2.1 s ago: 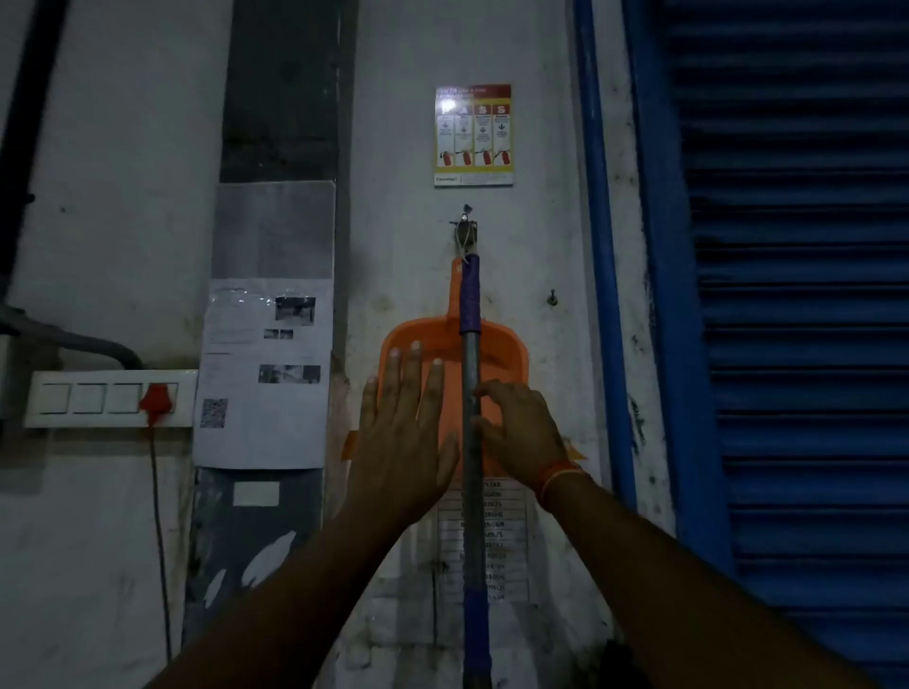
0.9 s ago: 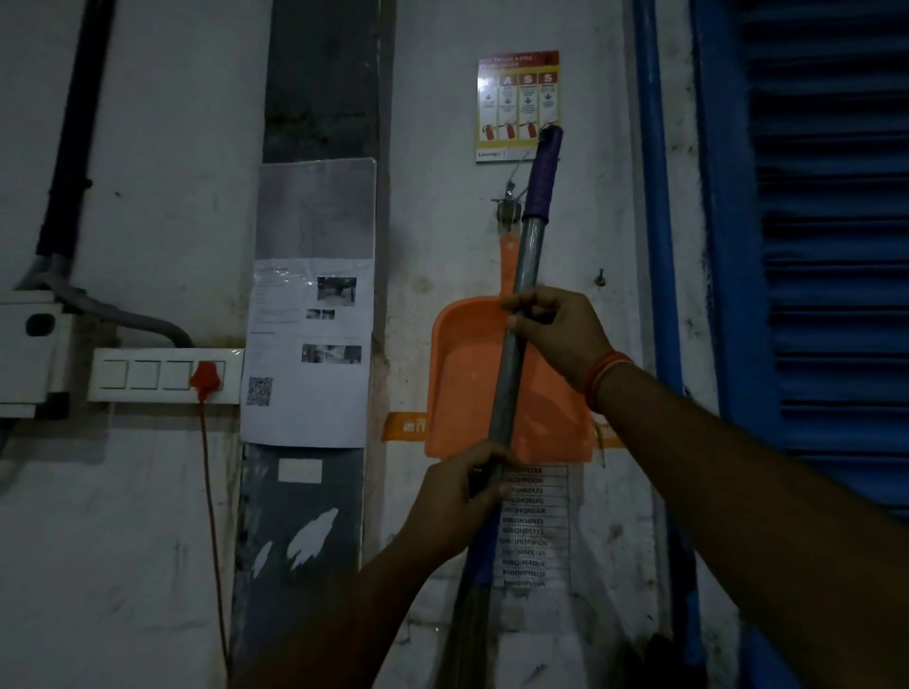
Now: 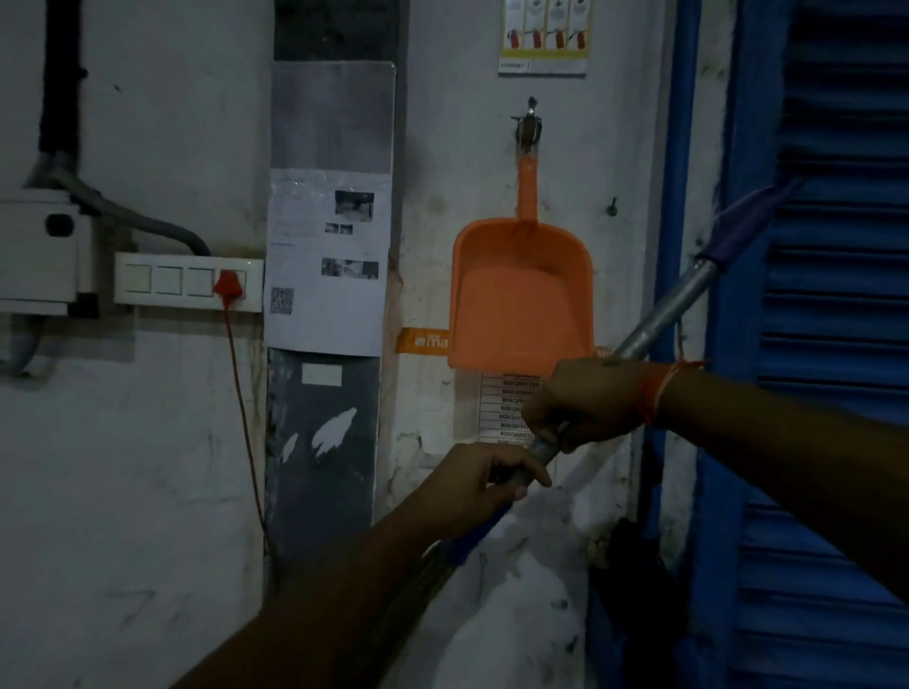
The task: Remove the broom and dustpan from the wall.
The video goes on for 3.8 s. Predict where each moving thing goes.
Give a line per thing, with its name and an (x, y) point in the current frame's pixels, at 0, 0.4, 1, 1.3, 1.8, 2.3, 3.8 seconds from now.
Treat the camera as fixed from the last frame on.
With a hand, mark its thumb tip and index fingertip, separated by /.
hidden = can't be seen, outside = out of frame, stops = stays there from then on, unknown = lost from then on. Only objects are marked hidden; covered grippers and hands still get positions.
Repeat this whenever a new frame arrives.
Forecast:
grass broom with grey and purple handle: (547, 445) (546, 538) outside outside outside outside (651, 392)
left hand: (523, 485)/(547, 475) (462, 538)/(469, 512) outside outside outside outside (551, 292)/(557, 274)
right hand: (565, 447)/(555, 440) (609, 515)/(601, 526) outside outside outside outside (639, 302)/(635, 282)

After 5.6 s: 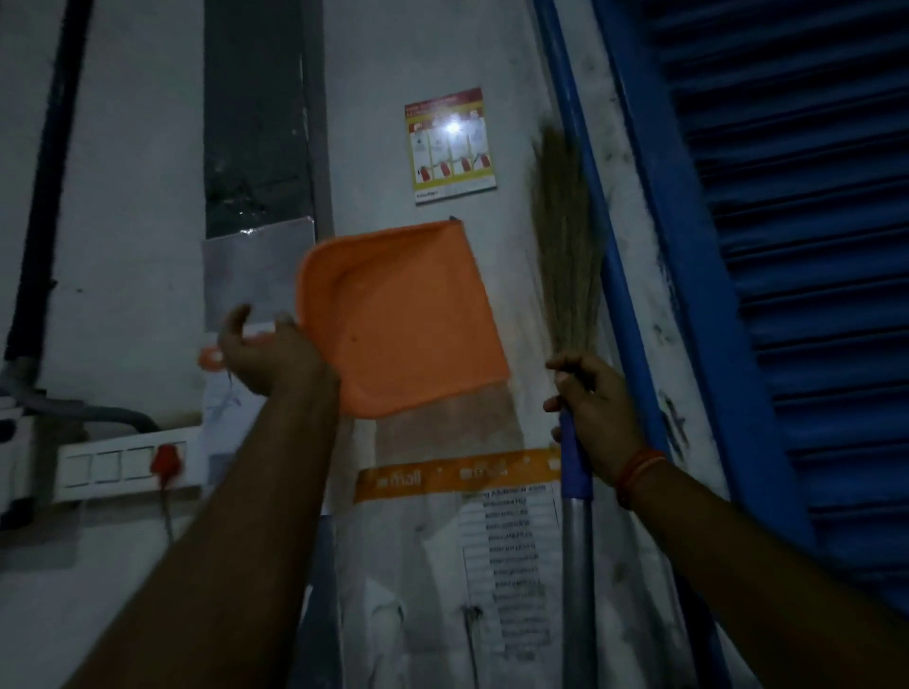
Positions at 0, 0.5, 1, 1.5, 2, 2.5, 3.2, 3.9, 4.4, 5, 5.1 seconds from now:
grass broom with grey and purple handle: (575, 455) (481, 677) outside outside outside outside hidden hidden hidden hidden hidden
orange plastic dustpan: (398, 320) (415, 375) (442, 458) (370, 509) (115, 630) outside hidden hidden hidden hidden hidden
right hand: (561, 377)/(548, 369) (446, 515)/(469, 481) (586, 592)/(571, 549) (572, 620)/(534, 578) outside outside unknown

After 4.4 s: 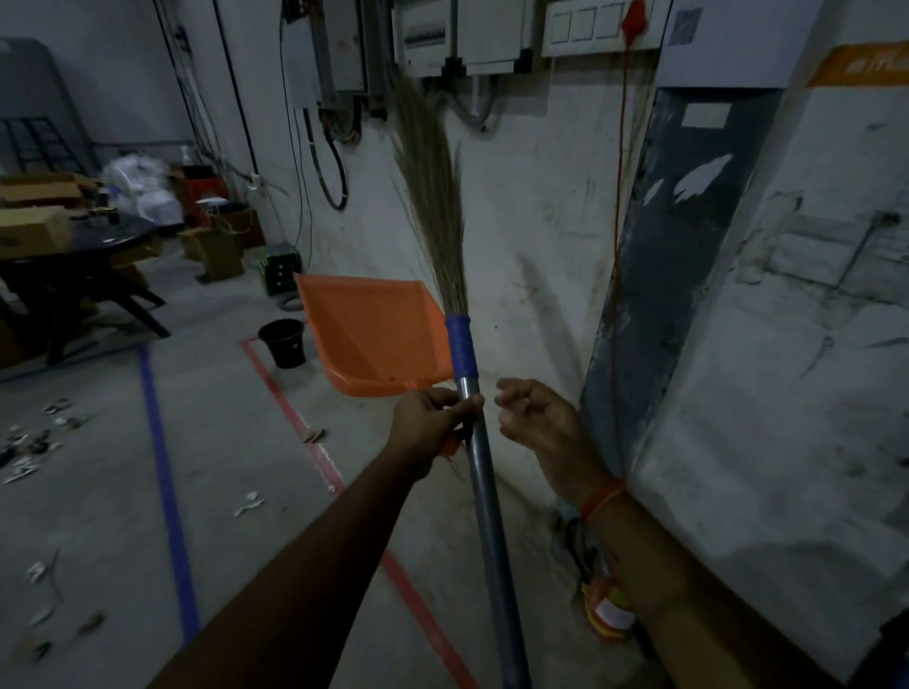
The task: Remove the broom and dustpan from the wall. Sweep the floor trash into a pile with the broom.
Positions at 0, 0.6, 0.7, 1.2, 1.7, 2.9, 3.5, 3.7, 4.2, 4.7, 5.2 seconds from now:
grass broom with grey and purple handle: (466, 369) (434, 387) (423, 394) (383, 469) (319, 529) (243, 611) (220, 680) outside outside outside outside
orange plastic dustpan: (381, 338) (331, 364) (318, 375) (273, 463) (172, 525) outside outside outside outside outside hidden
left hand: (479, 399)/(472, 414) (448, 401)/(447, 408) (437, 407)/(435, 416) (401, 476)/(402, 486) (253, 589)/(269, 574) outside outside outside outside outside unknown
right hand: (502, 415)/(499, 400) (490, 572)/(478, 533) (493, 591)/(477, 548) (464, 668)/(454, 643) outside/(346, 679) outside/(256, 677) outside outside outside outside outside

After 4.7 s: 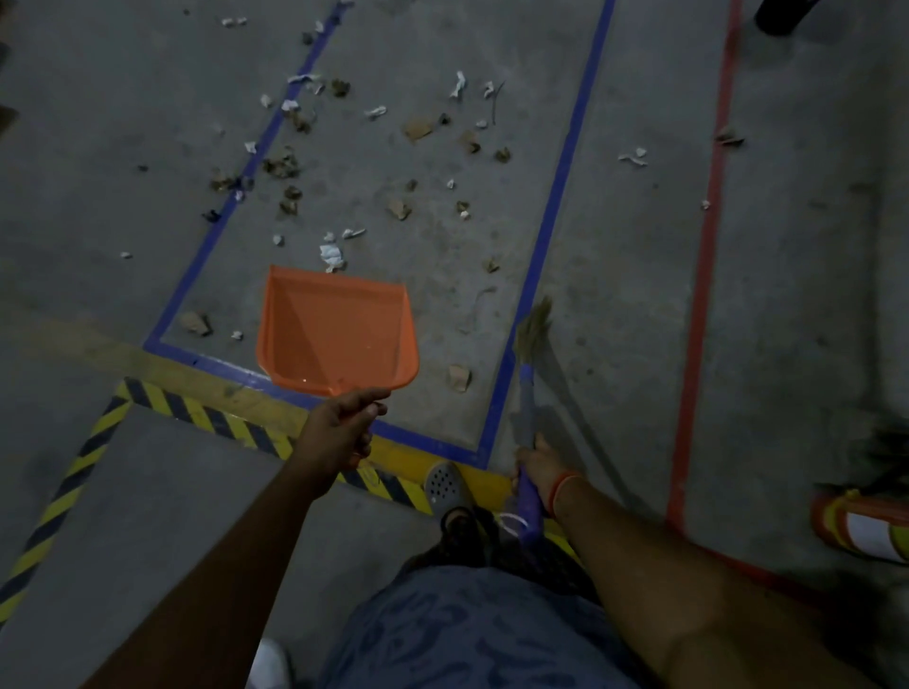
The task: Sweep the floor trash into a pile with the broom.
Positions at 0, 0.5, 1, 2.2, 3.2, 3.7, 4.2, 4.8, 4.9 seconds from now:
grass broom with grey and purple handle: (527, 398) (535, 430) (455, 456) (398, 311) (514, 144) (648, 73) (765, 112) (768, 30) (800, 21)
orange plastic dustpan: (338, 332) (331, 362) (279, 305) (190, 223) (424, 1) outside outside outside outside
left hand: (371, 408)/(383, 394) (365, 443)/(377, 426) (286, 389)/(303, 383) (207, 299)/(225, 292) (426, 73)/(439, 74) (523, 5)/(535, 6) outside outside outside
right hand: (519, 459)/(518, 442) (527, 489)/(532, 462) (436, 512)/(445, 493) (381, 355)/(387, 343) (524, 218)/(526, 188) (637, 130)/(628, 123) (748, 144)/(747, 134) (780, 86)/(770, 81) (800, 75)/(792, 66)

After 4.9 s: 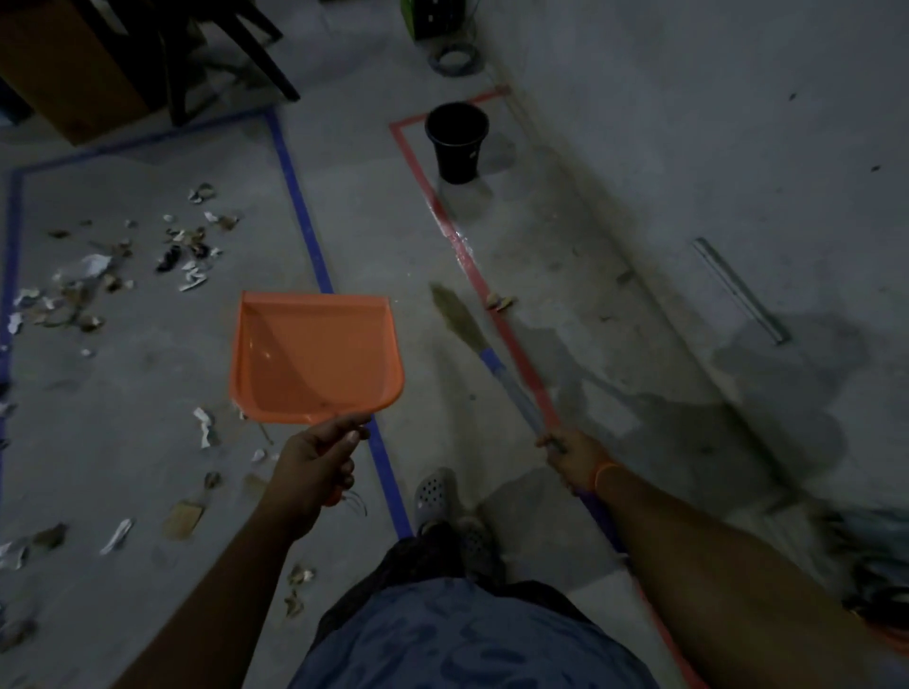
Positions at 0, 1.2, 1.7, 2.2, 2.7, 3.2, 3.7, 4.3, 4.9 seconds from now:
grass broom with grey and purple handle: (511, 386) (621, 293) (648, 266) (654, 213) (642, 174) (638, 146) (598, 156) (559, 164) (424, 216)
orange plastic dustpan: (317, 358) (432, 198) (512, 150) (492, 110) (480, 83) (498, 67) (488, 77) (421, 126) (294, 218)
left hand: (353, 435)/(366, 418) (454, 264)/(465, 257) (533, 214)/(541, 207) (514, 168)/(521, 165) (503, 136)/(510, 131) (526, 120)/(532, 113) (523, 124)/(526, 119) (475, 164)/(474, 155) (370, 243)/(365, 228)
right hand: (556, 454)/(542, 450) (641, 336)/(631, 329) (700, 310)/(687, 308) (675, 242)/(664, 242) (675, 210)/(663, 204) (663, 165)/(652, 169) (648, 178)/(635, 178) (594, 184)/(583, 185) (471, 227)/(460, 231)

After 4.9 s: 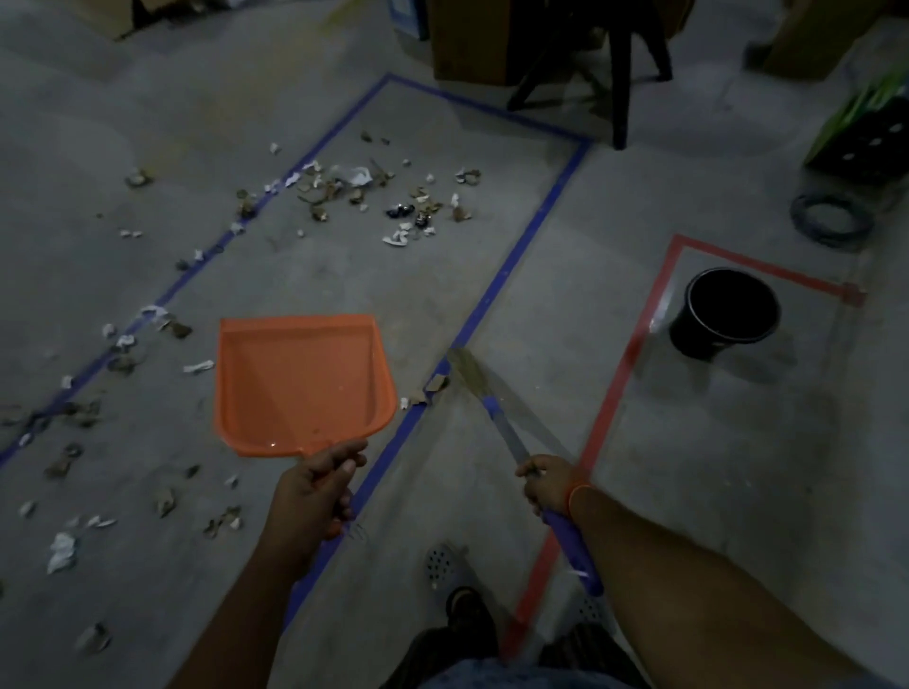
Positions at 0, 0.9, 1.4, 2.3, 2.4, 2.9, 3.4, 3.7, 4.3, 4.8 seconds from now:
grass broom with grey and purple handle: (507, 430) (387, 439) (446, 344) (492, 165) (500, 151) (463, 143) (496, 86) (515, 80) (461, 81) (443, 83)
orange plastic dustpan: (304, 385) (198, 403) (249, 310) (351, 126) (355, 115) (346, 58) (371, 37) (382, 27) (352, 20) (321, 27)
paper and cardboard scraps: (277, 291) (187, 293) (236, 230) (360, 66) (363, 53) (372, 22) outside outside (383, 0) (356, 10)
left hand: (350, 465)/(363, 445) (256, 465)/(266, 445) (301, 368)/(310, 352) (387, 172)/(393, 162) (390, 158)/(395, 150) (383, 102)/(388, 92) (409, 73)/(413, 67) (422, 61)/(423, 56) (394, 51)/(394, 45) (364, 55)/(365, 50)
right hand: (536, 494)/(521, 483) (427, 496)/(411, 485) (459, 392)/(454, 388) (522, 199)/(509, 197) (525, 187)/(512, 183) (499, 158)/(487, 160) (535, 110)/(524, 109) (536, 95)/(529, 96) (512, 95)/(500, 96) (479, 90)/(469, 95)

